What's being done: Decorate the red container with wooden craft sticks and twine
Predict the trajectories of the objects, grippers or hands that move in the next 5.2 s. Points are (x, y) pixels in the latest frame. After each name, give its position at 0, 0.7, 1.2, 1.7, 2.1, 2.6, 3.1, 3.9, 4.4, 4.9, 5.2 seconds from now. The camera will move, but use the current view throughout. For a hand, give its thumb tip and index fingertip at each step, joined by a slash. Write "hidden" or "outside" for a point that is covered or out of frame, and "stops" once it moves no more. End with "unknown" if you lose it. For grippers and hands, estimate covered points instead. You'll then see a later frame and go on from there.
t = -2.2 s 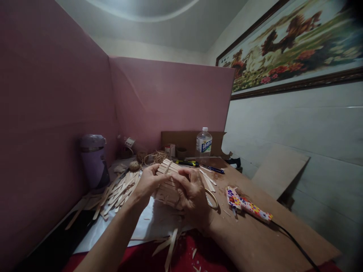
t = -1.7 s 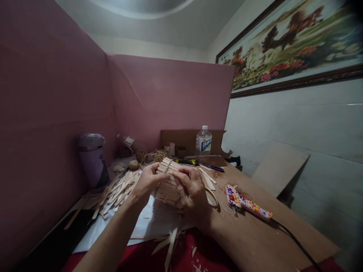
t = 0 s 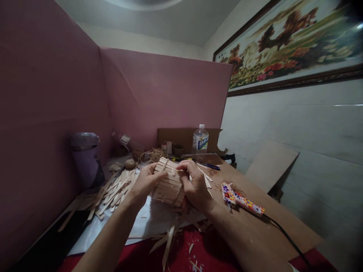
left hand: (170, 173)/(171, 169) (163, 170)/(162, 168) (164, 170)/(163, 168) (160, 171)/(162, 168) (158, 171)/(159, 169) (156, 171)/(158, 168) (165, 175)/(166, 167) (172, 177)/(169, 172) (173, 176)/(170, 171) (166, 172)/(166, 166) (167, 173)/(167, 166)
right hand: (179, 172)/(176, 172) (197, 165)/(194, 166) (201, 172)/(198, 173) (191, 184)/(195, 183) (192, 178)/(195, 182) (193, 177)/(194, 181) (171, 172)/(168, 173) (167, 172)/(165, 173) (176, 169)/(169, 169) (209, 168)/(209, 165) (208, 169)/(209, 166)

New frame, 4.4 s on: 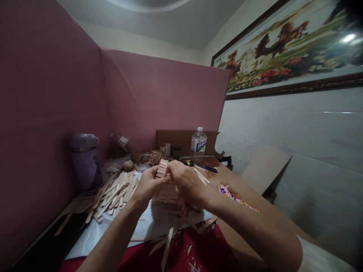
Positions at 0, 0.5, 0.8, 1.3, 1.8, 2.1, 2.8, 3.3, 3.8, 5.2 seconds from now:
red container covered with craft sticks and twine: (167, 184) (168, 180) (169, 180) (168, 180) (166, 180) (167, 181) (171, 184) (172, 185) stops
black and yellow utility knife: (187, 162) (187, 162) (187, 162) (180, 158) (187, 158) (205, 161) (195, 186) (194, 190) (194, 185) (197, 185)
left hand: (173, 179)/(170, 173) (166, 175)/(165, 168) (167, 176)/(167, 168) (166, 175)/(167, 167) (165, 173)/(164, 167) (159, 166)/(161, 168) (169, 181)/(162, 183) (173, 180)/(166, 182) (173, 178)/(166, 183) (173, 178)/(168, 180)
right hand: (176, 172)/(169, 171) (207, 171)/(207, 167) (206, 171)/(207, 168) (184, 164)/(183, 161) (187, 163)/(188, 160) (203, 171)/(202, 165) (201, 203)/(191, 182) (202, 209)/(189, 186) (199, 203)/(189, 183) (201, 205)/(192, 186)

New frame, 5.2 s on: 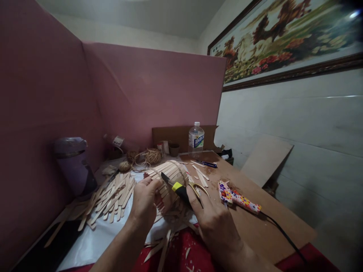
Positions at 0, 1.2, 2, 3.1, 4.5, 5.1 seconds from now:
red container covered with craft sticks and twine: (168, 185) (169, 184) (168, 183) (169, 183) (160, 174) (161, 174)
black and yellow utility knife: (184, 194) (189, 196) (185, 190) (205, 186) (182, 172) hidden
left hand: (167, 180)/(161, 183) (168, 181)/(165, 182) (167, 182)/(165, 182) (165, 180)/(164, 177) (155, 169)/(155, 165) (156, 170)/(157, 166)
right hand: (199, 206)/(188, 186) (204, 205)/(192, 188) (199, 200)/(189, 183) (216, 196)/(206, 178) (182, 160)/(179, 159) (177, 180)/(175, 180)

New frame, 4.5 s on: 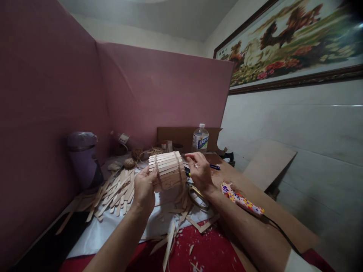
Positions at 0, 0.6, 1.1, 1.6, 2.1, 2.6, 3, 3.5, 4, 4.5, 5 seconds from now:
red container covered with craft sticks and twine: (167, 171) (168, 171) (171, 172) (172, 175) (172, 182) stops
left hand: (164, 166)/(162, 163) (164, 167)/(164, 163) (169, 169)/(168, 164) (168, 175)/(170, 167) (172, 176)/(170, 169) (175, 178)/(170, 168) (164, 170)/(167, 168) (167, 168)/(166, 168) (167, 166)/(168, 167) (176, 178)/(173, 167) (169, 180)/(171, 168)
right hand: (188, 159)/(184, 158) (183, 178)/(181, 178) (190, 167)/(192, 161) (187, 170)/(186, 169) (186, 170)/(185, 171) (187, 170)/(184, 170) (189, 169)/(181, 171) (183, 175)/(181, 171) stops

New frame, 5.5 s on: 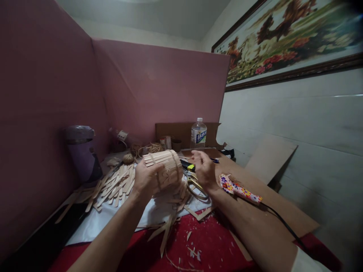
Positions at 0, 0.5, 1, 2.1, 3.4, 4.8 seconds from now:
black and yellow utility knife: (188, 165) (184, 164) (195, 158) (192, 182) (202, 178) (187, 189)
left hand: (165, 165)/(162, 156) (160, 163)/(156, 157) (154, 156)/(155, 158) (154, 156)/(156, 161) (160, 159)/(163, 158) (168, 164)/(170, 163)
right hand: (197, 152)/(191, 153) (182, 163)/(184, 160) (189, 151)/(191, 158) (200, 190)/(191, 176) (206, 182)/(200, 173) (192, 192)/(188, 192)

